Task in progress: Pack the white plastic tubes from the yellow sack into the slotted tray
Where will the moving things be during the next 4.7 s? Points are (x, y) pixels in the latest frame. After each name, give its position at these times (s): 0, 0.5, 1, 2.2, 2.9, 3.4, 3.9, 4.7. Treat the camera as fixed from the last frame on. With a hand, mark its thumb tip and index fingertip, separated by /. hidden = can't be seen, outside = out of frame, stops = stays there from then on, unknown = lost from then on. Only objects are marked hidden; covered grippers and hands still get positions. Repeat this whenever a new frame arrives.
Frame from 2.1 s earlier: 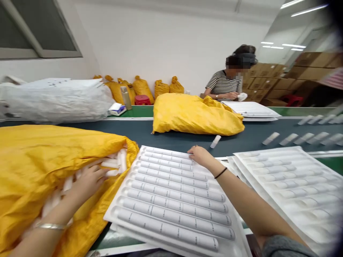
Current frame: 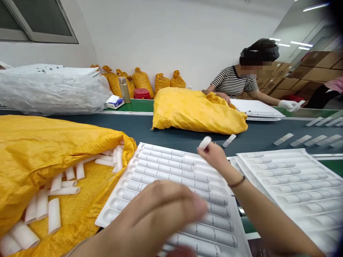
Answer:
white plastic tube: (204, 143) (205, 142) (219, 157) stops
white plastic tube: hidden hidden (66, 192) hidden (145, 237) (207, 147) (232, 149) (232, 149)
white printed tube sleeve: hidden hidden (202, 178) (184, 189) (174, 192) hidden hidden hidden
white printed tube sleeve: hidden hidden hidden hidden hidden hidden (191, 161) (186, 199)
right hand: (199, 151)/(201, 150) (205, 142)/(211, 143) (205, 180)/(200, 177) (190, 193)/(183, 181) (177, 190)/(175, 183) (204, 141)/(206, 140) (193, 163)/(191, 160) (190, 206)/(184, 191)

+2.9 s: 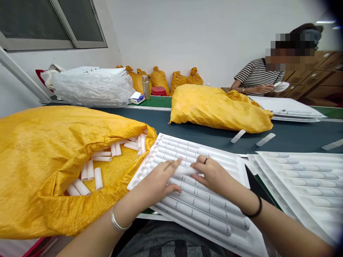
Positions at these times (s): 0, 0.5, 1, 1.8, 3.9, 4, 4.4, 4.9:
white plastic tube: hidden (224, 138) (257, 137) stops
white plastic tube: hidden hidden hidden (178, 166) (231, 134) stops
white plastic tube: hidden hidden hidden hidden (132, 151) (143, 152) (185, 171) (178, 176)
white printed tube sleeve: hidden hidden (206, 152) (204, 170) hidden hidden hidden hidden
white printed tube sleeve: hidden hidden hidden hidden (216, 174) (217, 174) (206, 170) (194, 174)
left hand: (175, 180)/(178, 159) (123, 158)/(126, 153) unknown
right hand: (194, 171)/(192, 166) (221, 135)/(222, 135) (209, 154)/(207, 152) (207, 175)/(203, 164) (219, 174)/(218, 174) (220, 178)/(217, 176) (210, 177)/(203, 165) (200, 177)/(193, 168)

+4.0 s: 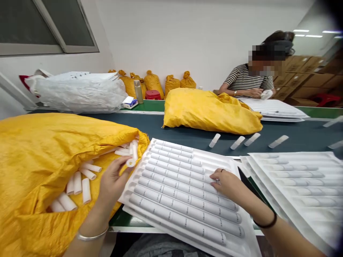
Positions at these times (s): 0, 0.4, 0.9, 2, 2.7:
white plastic tube: (131, 162) (175, 181) (167, 187) (210, 139) (213, 140)
white printed tube sleeve: (211, 179) (197, 179) (185, 183) hidden hidden
left hand: (131, 166)/(129, 158) (171, 189)/(178, 175) (163, 195)/(170, 180) (105, 172)/(105, 171) (135, 171)/(138, 162)
right hand: (214, 183)/(211, 180) (201, 186)/(194, 174) (191, 186)/(184, 177) (207, 139)/(210, 138) (194, 163)/(191, 158)

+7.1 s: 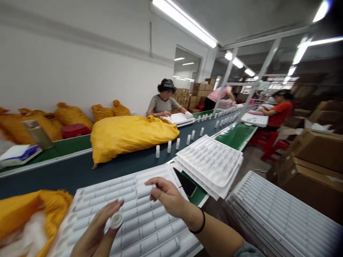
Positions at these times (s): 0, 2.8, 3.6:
white printed tube sleeve: hidden (132, 179) (110, 206)
right hand: (152, 190)/(146, 185) (136, 177)/(135, 179) (115, 210)/(109, 202)

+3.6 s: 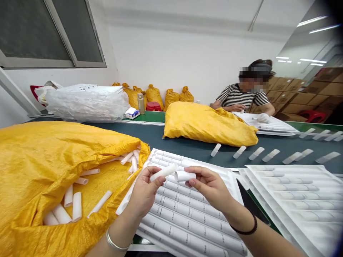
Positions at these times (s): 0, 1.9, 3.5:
white plastic tube: (163, 173) (209, 149) (239, 153)
white plastic tube: hidden (110, 183) (182, 186)
left hand: (163, 176)/(158, 171) (112, 186)/(111, 183) (173, 195)/(181, 183)
right hand: (189, 181)/(184, 172) (205, 158)/(206, 159) (191, 185)/(185, 186)

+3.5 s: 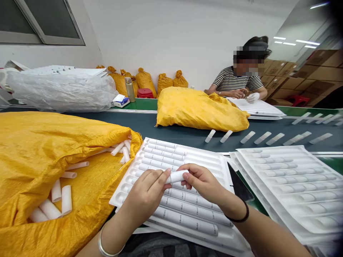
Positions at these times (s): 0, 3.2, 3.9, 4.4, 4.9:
white plastic tube: (170, 178) (228, 135) stops
white plastic tube: hidden (101, 176) (148, 175) (183, 184) (192, 191)
white printed tube sleeve: hidden (206, 184) (203, 182) (202, 184) (192, 192)
left hand: (164, 183)/(172, 172) (97, 180)/(86, 183) (146, 182)/(143, 165) (174, 183)/(166, 178) (177, 199)/(185, 186)
right hand: (183, 173)/(177, 173) (214, 182)/(210, 181) (206, 186)/(203, 182) (204, 188)/(199, 180) (199, 198)/(191, 185)

